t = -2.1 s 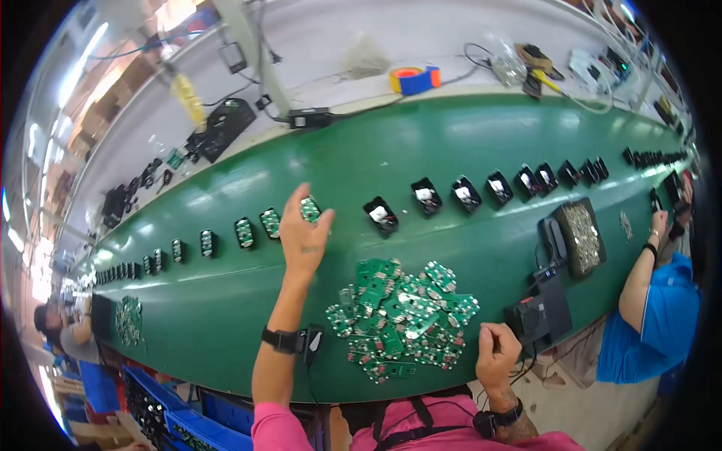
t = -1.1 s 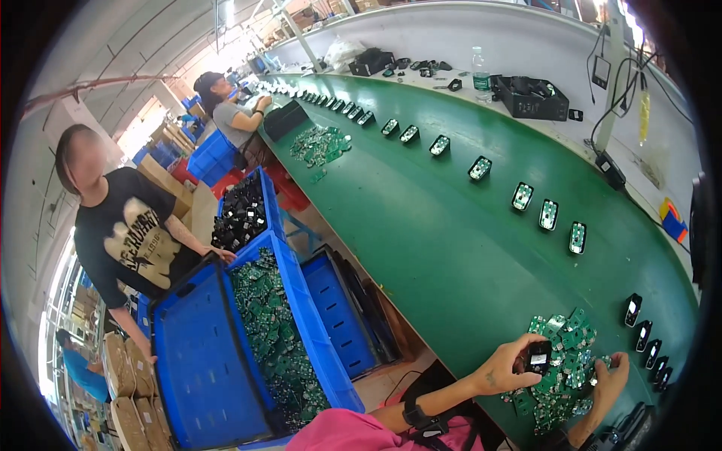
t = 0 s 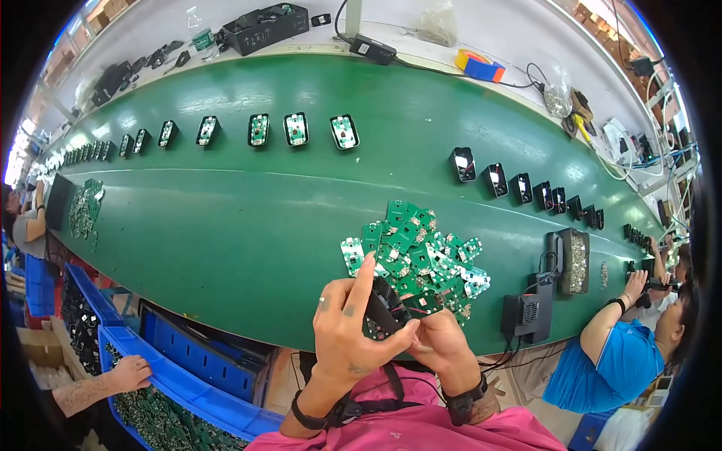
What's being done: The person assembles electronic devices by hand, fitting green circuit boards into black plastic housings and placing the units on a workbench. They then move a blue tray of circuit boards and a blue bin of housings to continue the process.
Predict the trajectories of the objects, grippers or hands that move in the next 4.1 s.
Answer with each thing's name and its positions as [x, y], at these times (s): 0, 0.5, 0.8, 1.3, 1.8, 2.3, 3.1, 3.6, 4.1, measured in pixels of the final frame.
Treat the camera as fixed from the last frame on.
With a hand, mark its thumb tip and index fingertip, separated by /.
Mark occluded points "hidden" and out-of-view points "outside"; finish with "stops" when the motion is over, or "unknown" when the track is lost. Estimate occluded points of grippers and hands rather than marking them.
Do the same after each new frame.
black plastic housing: [384, 308] [388, 300] [415, 293] [391, 293] [375, 319] [249, 412] outside outside outside
green circuit board: [415, 317] [410, 302] [413, 296] [417, 287] [398, 319] [268, 424] outside outside outside
blue bin of circuit boards: [175, 400] [175, 400] [175, 400] [175, 400] [175, 400] [175, 400] [193, 398] stops
left hand: [409, 320]/[369, 256] [409, 310]/[372, 254] [427, 312]/[398, 260] [398, 319]/[382, 274] [380, 348]/[361, 304] [270, 432]/[222, 404] outside outside outside
right hand: [413, 299]/[402, 307] [421, 295]/[411, 300] [445, 277]/[428, 276] [433, 280]/[426, 283] [413, 312]/[402, 303] [319, 393]/[312, 384] [280, 371]/[281, 380] [299, 361]/[292, 371] [305, 372]/[298, 376]

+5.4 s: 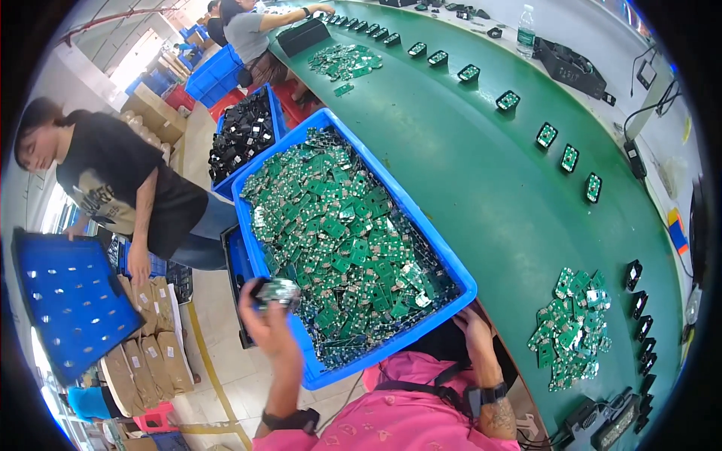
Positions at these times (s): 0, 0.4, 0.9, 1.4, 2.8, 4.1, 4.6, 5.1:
black plastic housing: [271, 293] [522, 315] [548, 327] [554, 329] [565, 330] [551, 320] [545, 319] [542, 316]
green circuit board: [279, 293] [523, 332] [547, 340] [557, 340] [563, 341] [557, 328] [549, 320] [542, 316]
left hand: [277, 306]/[256, 286] [512, 339]/[517, 301] [537, 344]/[546, 310] [542, 345]/[553, 312] [548, 343]/[565, 312] [542, 330]/[565, 303] [540, 327]/[558, 307] [530, 322]/[543, 301]
right hand: [465, 307]/[459, 300] [511, 375]/[531, 354] [546, 362]/[558, 351] [558, 350]/[559, 348] [562, 346]/[559, 348] [559, 338]/[551, 355] [556, 330]/[551, 341] [543, 322]/[558, 297]

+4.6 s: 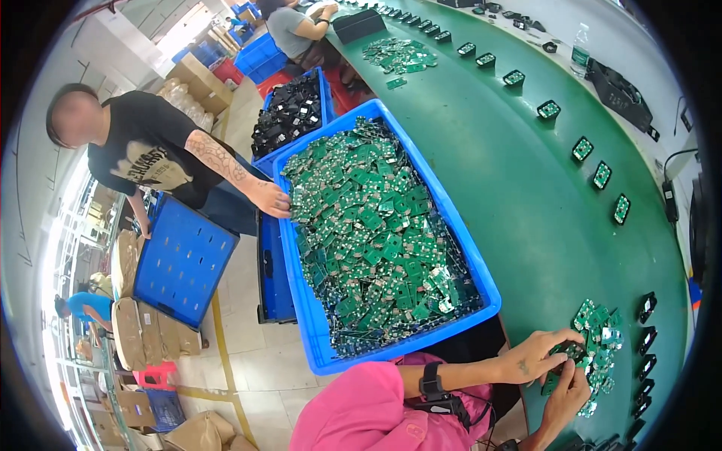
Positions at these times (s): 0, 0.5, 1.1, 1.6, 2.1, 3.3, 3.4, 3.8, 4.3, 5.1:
black plastic housing: [567, 351] [569, 346] [577, 321] [579, 324] [578, 324] [589, 326] [591, 324] [628, 234] [631, 227] [631, 227]
green circuit board: [571, 353] [569, 346] [577, 321] [578, 323] [578, 324] [588, 326] [591, 324] [627, 233] [631, 227] [631, 227]
black plastic housing: [646, 308] [646, 308] [646, 308] [646, 308] [646, 308] [646, 308] [646, 308] [646, 308] [646, 308] [612, 342]
left hand: [561, 358]/[582, 340] [552, 351]/[568, 332] [562, 322]/[567, 313] [563, 321]/[568, 321] [562, 323]/[568, 317] [571, 329]/[583, 313] [576, 323]/[589, 309] [619, 227]/[625, 219] [628, 288]/[645, 257] [587, 372]/[618, 339]
right hand: [574, 365]/[567, 376] [565, 354]/[583, 331] [583, 336]/[584, 318] [582, 335]/[583, 318] [574, 338]/[583, 324] [579, 337]/[585, 326] [581, 335]/[589, 325] [535, 349]/[546, 338] [517, 353]/[524, 347] [601, 371]/[604, 367]

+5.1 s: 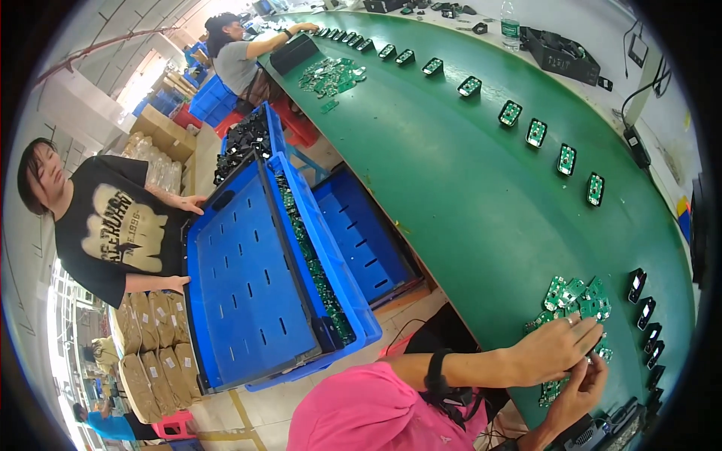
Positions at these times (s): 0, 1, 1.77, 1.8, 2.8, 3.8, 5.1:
black plastic housing: [587, 338] [439, 179] [458, 256] [458, 263] [185, 318] [231, 317] [321, 375]
green circuit board: [598, 353] [528, 355] hidden hidden hidden hidden hidden
blue slotted tray with black rim: [248, 282] [248, 282] [248, 282] [248, 282] [240, 256] [314, 203] [390, 208]
left hand: [567, 371]/[597, 330] [463, 180]/[431, 172] [486, 277]/[451, 229] [485, 288]/[447, 233] [194, 315]/[187, 315] [250, 311]/[245, 304] [348, 386]/[329, 331]
right hand: [587, 363]/[592, 356] [547, 347]/[549, 341] [518, 348]/[521, 340] [514, 348]/[517, 338] [293, 279]/[313, 261] [461, 207]/[465, 192] [542, 214]/[544, 210]

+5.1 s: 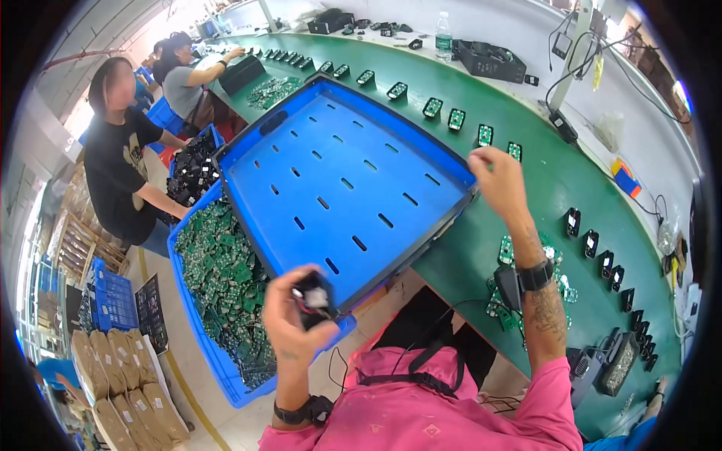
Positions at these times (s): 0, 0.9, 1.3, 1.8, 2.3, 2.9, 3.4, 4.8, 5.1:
black plastic housing: [314, 299] [471, 307] [478, 302] [477, 290] [389, 291] [264, 281] [216, 307] [170, 338] [304, 354]
blue slotted tray with black rim: [338, 192] [347, 197] [347, 197] [347, 197] [347, 197] [356, 184] [298, 214] [216, 281] [229, 283]
left hand: [337, 324]/[307, 277] [478, 329]/[470, 282] [480, 323]/[478, 278] [482, 313]/[483, 274] [480, 308]/[479, 275] [288, 294]/[265, 268] [225, 320]/[212, 291] [183, 348]/[166, 329] [318, 387]/[301, 323]
right hand: [467, 160]/[469, 159] [480, 323]/[490, 307] [496, 312]/[499, 309] [443, 279]/[442, 248] [416, 286]/[415, 258] [462, 170]/[473, 154] [416, 187]/[427, 181] [290, 303]/[299, 298] [375, 267]/[380, 271]

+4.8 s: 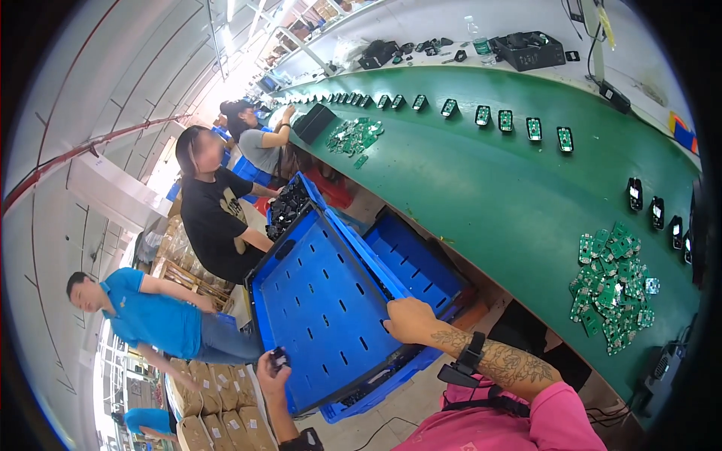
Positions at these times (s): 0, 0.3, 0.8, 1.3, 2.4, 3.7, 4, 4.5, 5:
black plastic housing: [278, 360] [395, 363] [546, 275] [557, 271] [570, 274] [574, 282] [569, 287] [573, 323] [565, 324]
green circuit board: hidden hidden [599, 251] [594, 250] [591, 282] [579, 289] [575, 296] [571, 337] [569, 335]
left hand: [289, 367]/[275, 352] [406, 392]/[394, 337] [556, 297]/[545, 254] [567, 290]/[554, 251] [584, 294]/[573, 244] [573, 299]/[576, 262] [564, 307]/[567, 265] [561, 344]/[574, 300] [554, 348]/[577, 309]
right hand: [389, 322]/[397, 318] [460, 281]/[466, 284] [594, 267]/[602, 250] [591, 262]/[602, 244] [595, 283]/[587, 304] [589, 293]/[583, 297] [583, 310]/[583, 310] [576, 356]/[579, 353] [573, 357]/[574, 357]

